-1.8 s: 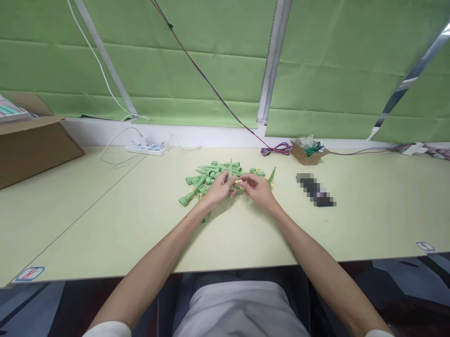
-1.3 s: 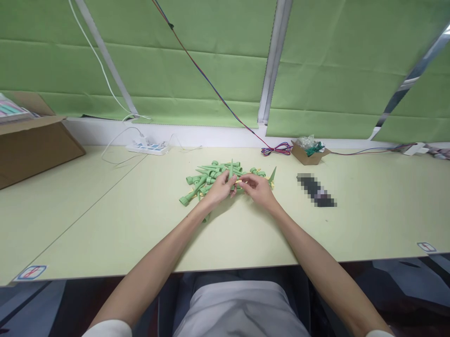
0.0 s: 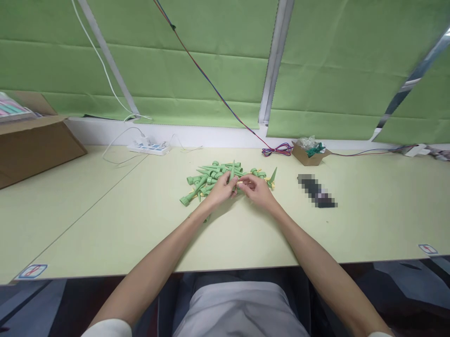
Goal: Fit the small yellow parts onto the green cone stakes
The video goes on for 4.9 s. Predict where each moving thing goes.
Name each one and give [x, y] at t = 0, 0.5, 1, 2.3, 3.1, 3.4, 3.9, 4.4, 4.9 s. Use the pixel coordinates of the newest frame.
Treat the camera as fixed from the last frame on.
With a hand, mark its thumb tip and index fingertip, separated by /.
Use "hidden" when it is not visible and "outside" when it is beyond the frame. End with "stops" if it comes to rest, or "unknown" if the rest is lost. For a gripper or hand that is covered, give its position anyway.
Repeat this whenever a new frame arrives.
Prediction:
right hand: [238, 184]/[238, 183] [239, 183]/[240, 187] [240, 180]/[246, 193] [241, 179]/[246, 194] [240, 183]/[244, 190] [241, 179]/[246, 193] [239, 184]/[240, 185] [241, 181]/[247, 192] [239, 183]/[240, 185]

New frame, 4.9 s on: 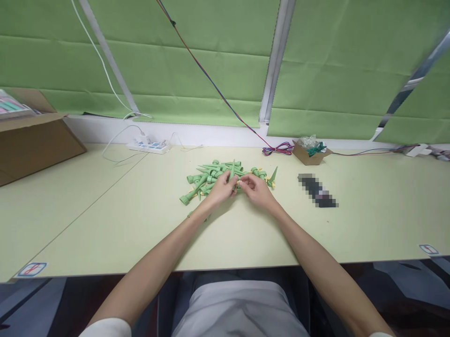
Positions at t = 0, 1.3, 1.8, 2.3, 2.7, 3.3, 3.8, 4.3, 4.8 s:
right hand: [239, 182]/[240, 184] [240, 183]/[240, 183] [241, 180]/[246, 191] [240, 183]/[240, 183] [239, 184]/[242, 187] [241, 181]/[246, 191] [239, 185]/[240, 187] [240, 184]/[241, 190] [240, 183]/[240, 191]

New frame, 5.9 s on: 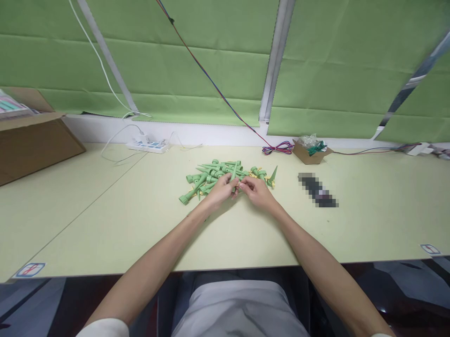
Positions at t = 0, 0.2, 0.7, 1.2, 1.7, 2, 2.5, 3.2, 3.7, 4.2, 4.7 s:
green cone stake: [233, 175] [233, 175] [232, 183] [234, 183] [245, 178] [247, 178] [253, 180] [270, 192] hidden hidden hidden
left hand: [243, 177]/[237, 184] [244, 176]/[237, 184] [237, 167]/[237, 182] [238, 167]/[238, 183] [248, 182]/[247, 192] [247, 184]/[247, 195] [245, 180]/[244, 187] [245, 188]/[243, 194] [245, 188]/[244, 195] [246, 190]/[244, 196] [242, 188]/[241, 192]
right hand: [239, 184]/[240, 191] [239, 184]/[240, 191] [236, 184]/[241, 193] [234, 186]/[241, 196] [244, 175]/[245, 180] [243, 176]/[245, 179] [258, 167]/[262, 178] [267, 169]/[273, 179] [270, 177]/[269, 184] [266, 177]/[267, 183] [264, 180]/[264, 180]

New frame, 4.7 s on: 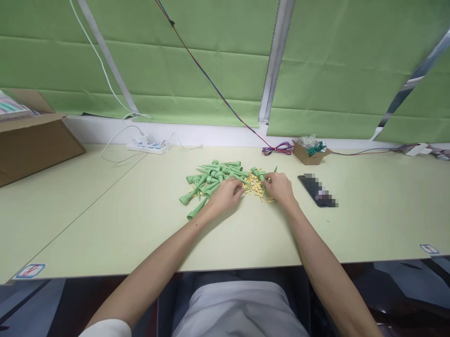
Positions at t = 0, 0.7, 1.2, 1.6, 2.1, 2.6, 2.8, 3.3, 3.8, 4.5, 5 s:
green cone stake: hidden [240, 192] [240, 191] [236, 194] [237, 204] [238, 204] [238, 204] [235, 208] stops
left hand: [242, 189]/[241, 193] [233, 194]/[234, 196] [234, 193]/[236, 194] [239, 187]/[233, 189] [246, 195]/[235, 200] [245, 195]/[239, 202] [245, 195]/[238, 201] [241, 202]/[236, 204] [238, 198]/[232, 205] [236, 191]/[232, 201] [240, 186]/[234, 194]
right hand: [264, 181]/[264, 181] [247, 186]/[246, 189] [249, 182]/[247, 186] [252, 179]/[249, 182] [251, 186]/[247, 188] [249, 186]/[247, 189] [250, 187]/[247, 189] [249, 187]/[247, 190] [249, 187]/[246, 190] [247, 193]/[245, 193] [250, 193]/[248, 195]

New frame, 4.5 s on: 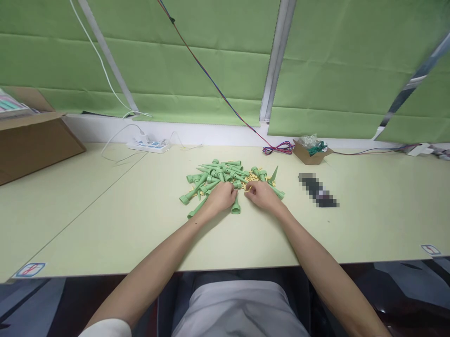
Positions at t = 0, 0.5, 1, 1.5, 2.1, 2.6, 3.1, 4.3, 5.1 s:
green cone stake: [236, 206] [236, 206] [236, 206] [236, 206] [236, 206] [236, 206] [236, 206] [236, 197] [238, 187]
small yellow part: [245, 191] [246, 189] [248, 179] [247, 178] [245, 182] [250, 176] [251, 176] [248, 178] [245, 181]
left hand: [236, 190]/[232, 200] [241, 185]/[234, 194] [247, 190]/[244, 191] [244, 182]/[244, 187] [249, 181]/[242, 188] [243, 179]/[240, 187] [239, 186]/[238, 190] [239, 188]/[236, 191] [240, 176]/[235, 179]
right hand: [248, 193]/[246, 193] [250, 192]/[248, 194] [246, 176]/[250, 182] [246, 175]/[251, 181] [244, 177]/[248, 185] [248, 173]/[253, 182] [248, 173]/[253, 183] [246, 174]/[252, 183] [242, 179]/[247, 186]

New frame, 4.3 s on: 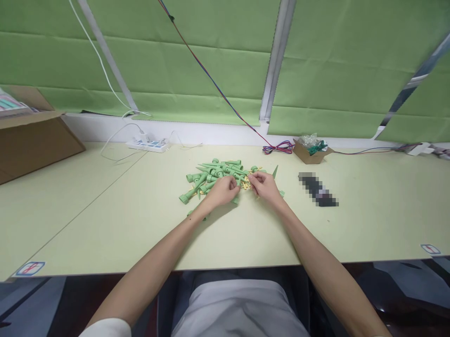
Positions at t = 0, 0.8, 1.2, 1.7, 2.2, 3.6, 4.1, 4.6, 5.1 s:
green cone stake: [236, 197] [238, 186] [239, 188] [239, 185] [240, 177] [246, 184] [245, 180] [245, 175] [243, 185]
left hand: [239, 188]/[236, 190] [240, 175]/[235, 179] [240, 176]/[236, 179] [241, 177]/[237, 180] [243, 179]/[240, 182] [248, 176]/[241, 190] [248, 183]/[240, 186] [239, 166]/[238, 182] [247, 175]/[241, 188]

